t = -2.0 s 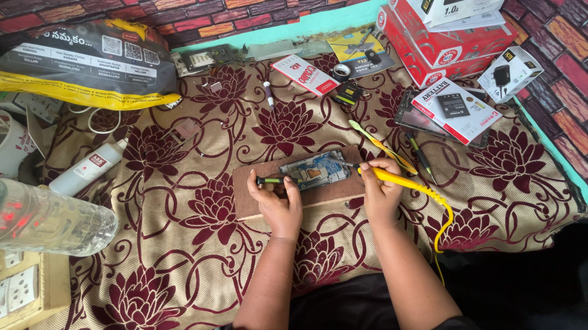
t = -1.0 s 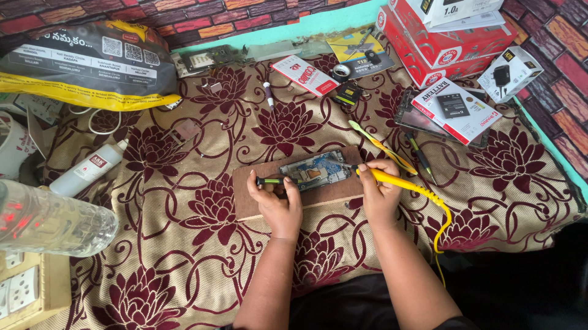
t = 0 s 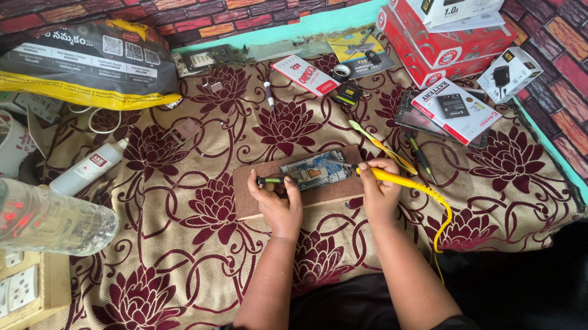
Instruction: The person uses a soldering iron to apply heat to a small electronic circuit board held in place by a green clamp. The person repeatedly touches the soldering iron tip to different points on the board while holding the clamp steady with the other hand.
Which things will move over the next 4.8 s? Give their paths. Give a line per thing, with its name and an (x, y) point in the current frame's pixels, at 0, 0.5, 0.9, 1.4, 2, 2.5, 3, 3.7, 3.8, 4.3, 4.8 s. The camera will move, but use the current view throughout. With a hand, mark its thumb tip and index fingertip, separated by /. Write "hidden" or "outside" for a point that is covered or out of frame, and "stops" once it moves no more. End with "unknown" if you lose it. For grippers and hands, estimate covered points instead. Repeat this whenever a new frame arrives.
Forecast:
yellow soldering iron: (388, 177) (390, 178) (388, 178) (387, 178) (396, 176) (396, 169) (395, 169) (393, 171) (392, 172) (381, 186) (400, 170)
right hand: (362, 167)/(369, 166) (364, 168)/(371, 166) (362, 169)/(369, 168) (361, 170)/(369, 169) (370, 166)/(376, 165) (373, 160)/(378, 162) (372, 160)/(378, 161) (368, 162)/(374, 164) (366, 164)/(372, 165) (353, 176)/(360, 175) (379, 161)/(384, 161)

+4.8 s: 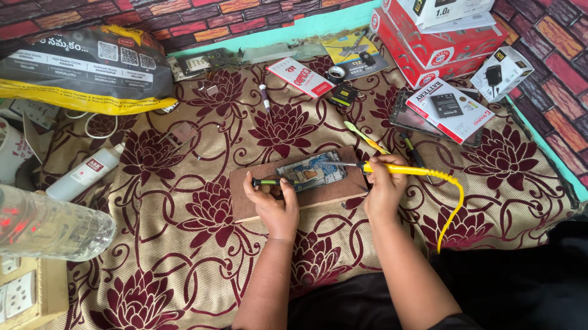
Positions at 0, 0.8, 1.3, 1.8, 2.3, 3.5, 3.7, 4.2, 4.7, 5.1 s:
yellow soldering iron: (395, 170) (391, 169) (378, 186) (397, 169) (397, 167) (390, 175) (393, 171) (397, 168) (396, 168) (394, 171)
right hand: (373, 161)/(379, 161) (367, 161)/(373, 164) (351, 176)/(359, 175) (377, 160)/(381, 161) (375, 159)/(380, 160) (364, 167)/(369, 169) (368, 163)/(374, 164) (377, 161)/(382, 161) (373, 160)/(379, 161) (369, 164)/(374, 166)

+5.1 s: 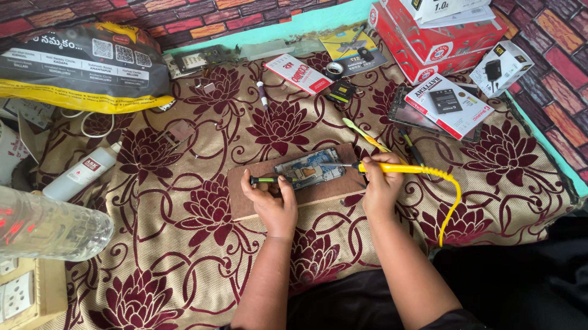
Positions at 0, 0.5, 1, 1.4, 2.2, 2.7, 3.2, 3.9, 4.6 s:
right hand: (367, 161)/(372, 163) (362, 165)/(368, 167) (378, 157)/(384, 159) (374, 157)/(378, 158) (366, 162)/(371, 166) (382, 156)/(387, 159) (372, 158)/(377, 159) (367, 163)/(372, 166) (382, 158)/(387, 159)

